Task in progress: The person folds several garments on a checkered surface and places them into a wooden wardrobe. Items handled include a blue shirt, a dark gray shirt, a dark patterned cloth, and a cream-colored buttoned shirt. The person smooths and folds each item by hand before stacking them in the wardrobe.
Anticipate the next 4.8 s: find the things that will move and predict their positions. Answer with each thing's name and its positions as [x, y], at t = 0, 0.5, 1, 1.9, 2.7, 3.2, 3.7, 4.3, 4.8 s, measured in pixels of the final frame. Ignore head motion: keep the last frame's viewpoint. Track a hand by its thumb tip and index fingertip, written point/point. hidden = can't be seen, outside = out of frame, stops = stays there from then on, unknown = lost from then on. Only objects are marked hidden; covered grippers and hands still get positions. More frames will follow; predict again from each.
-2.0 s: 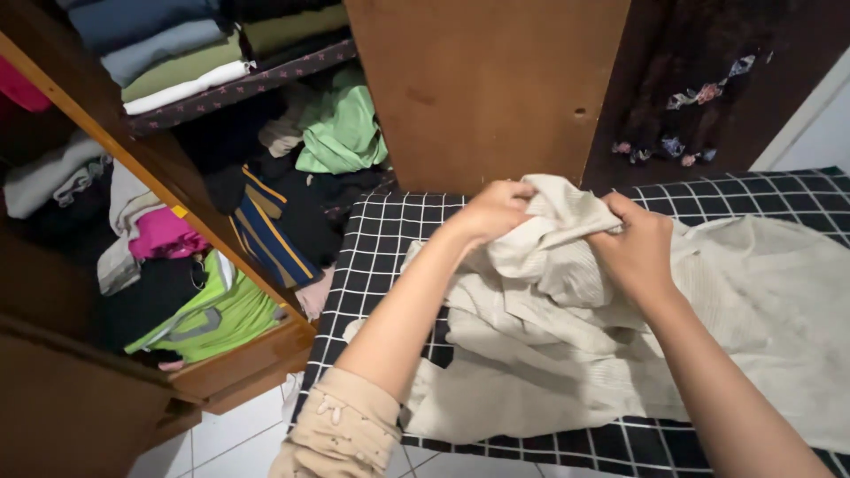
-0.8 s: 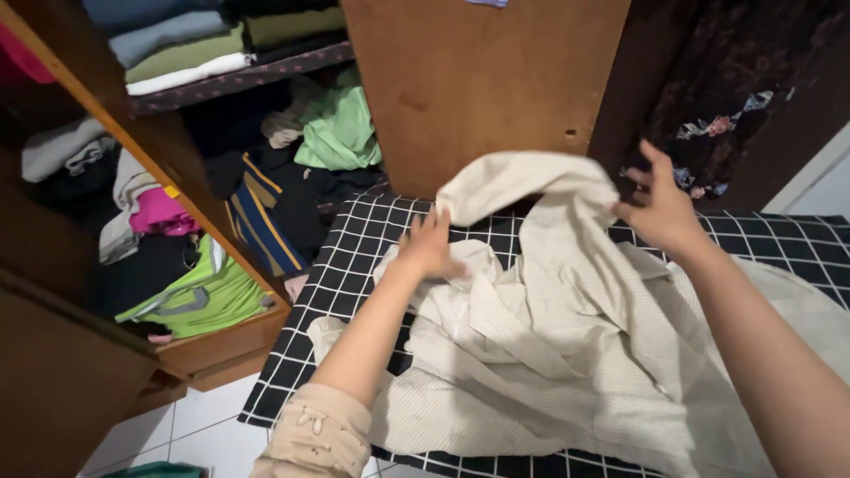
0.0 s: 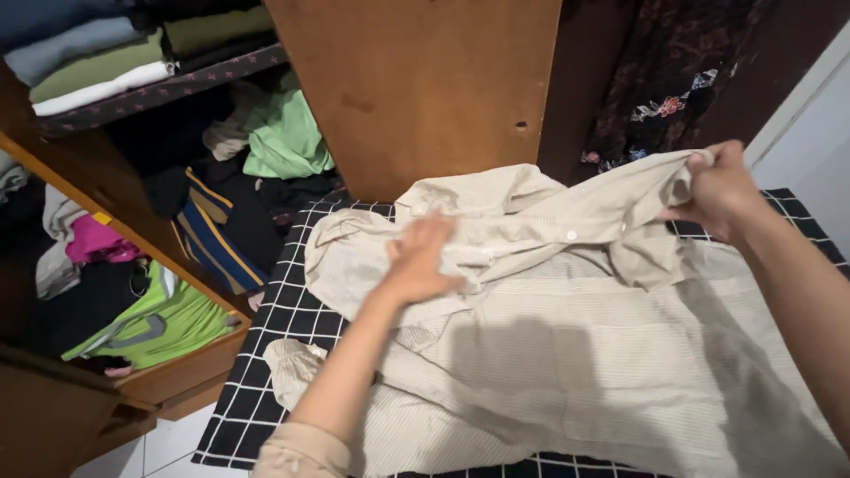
cream buttoned shirt: [551, 325] [560, 321] [556, 319] [562, 317] [566, 312] [577, 355] [574, 344] [540, 332] [548, 323]
left hand: [465, 288]/[454, 219] [461, 257]/[446, 255] [440, 224]/[449, 221] [587, 357]/[546, 335] [452, 363]/[469, 343] outside/[422, 473] [454, 357]/[424, 344] [369, 254]/[369, 239] [435, 249]/[450, 225]
right hand: [693, 153]/[698, 160] [687, 175]/[687, 174] [695, 220]/[693, 195] [754, 340]/[755, 340] outside/[790, 402] outside [834, 403]/[829, 389] [670, 228]/[689, 278] [649, 223]/[662, 241]

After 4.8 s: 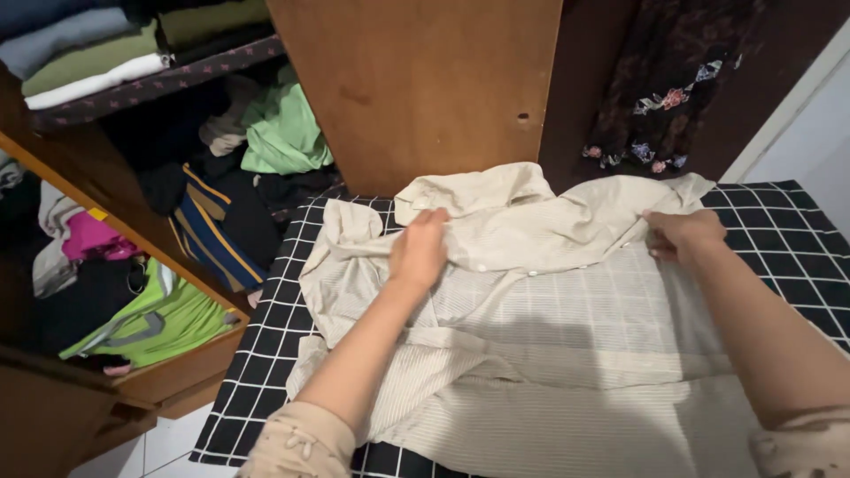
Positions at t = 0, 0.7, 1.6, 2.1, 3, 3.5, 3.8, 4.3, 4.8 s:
cream buttoned shirt: [545, 319] [540, 324] [551, 340] [553, 333] [562, 329] [565, 312] [562, 319] [560, 334] [558, 334]
left hand: [431, 244]/[446, 219] [424, 261]/[429, 258] [476, 254]/[448, 262] [483, 224]/[467, 214] [465, 206]/[435, 149] [459, 223]/[435, 155] [448, 225]/[424, 158] [642, 339]/[633, 291] [614, 351]/[627, 332]
right hand: [648, 218]/[661, 236] [718, 258]/[715, 255] [746, 305]/[787, 351] [729, 228]/[726, 220] [735, 258]/[730, 280] [755, 181]/[763, 179] [769, 224]/[823, 179] [781, 291]/[770, 270] [841, 356]/[848, 348]

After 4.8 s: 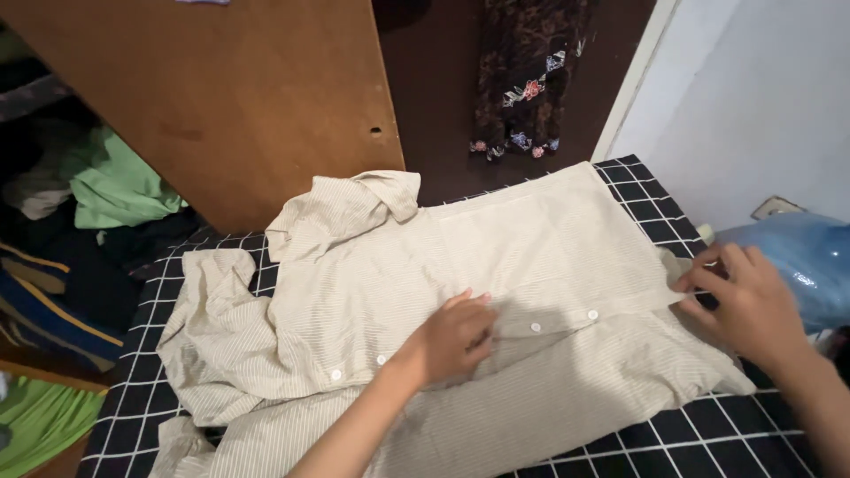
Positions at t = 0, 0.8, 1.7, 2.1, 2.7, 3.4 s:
left hand: [489, 340]/[501, 318] [534, 276]/[526, 247] stops
right hand: [687, 300]/[690, 291] [637, 253]/[630, 242] [637, 215]/[641, 203] [678, 214]/[688, 177] [658, 149]/[675, 161] [628, 191]/[647, 222]

